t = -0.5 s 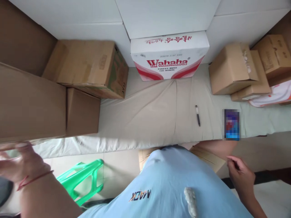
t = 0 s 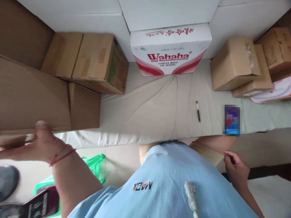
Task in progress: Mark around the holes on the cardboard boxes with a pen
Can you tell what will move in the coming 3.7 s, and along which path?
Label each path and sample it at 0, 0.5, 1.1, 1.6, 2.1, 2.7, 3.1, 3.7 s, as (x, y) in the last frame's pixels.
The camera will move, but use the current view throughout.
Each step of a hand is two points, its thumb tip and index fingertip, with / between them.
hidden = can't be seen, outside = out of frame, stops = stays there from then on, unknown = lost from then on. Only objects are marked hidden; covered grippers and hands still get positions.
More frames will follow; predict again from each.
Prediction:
long taped cardboard box: (85, 108) (115, 113) (167, 120) (183, 119) (190, 133) (180, 122) (195, 124) (184, 121)
right hand: (226, 155)/(224, 153) (209, 134)/(207, 132) (196, 150)/(195, 133) (209, 133)/(205, 120) unknown

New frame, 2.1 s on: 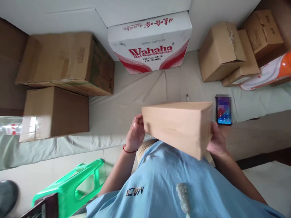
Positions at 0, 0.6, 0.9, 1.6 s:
long taped cardboard box: (178, 127) (167, 116) (182, 116) (173, 115)
left hand: (136, 124)/(144, 115) (144, 125)/(134, 115) (146, 125)/(146, 115) (149, 127)/(140, 122)

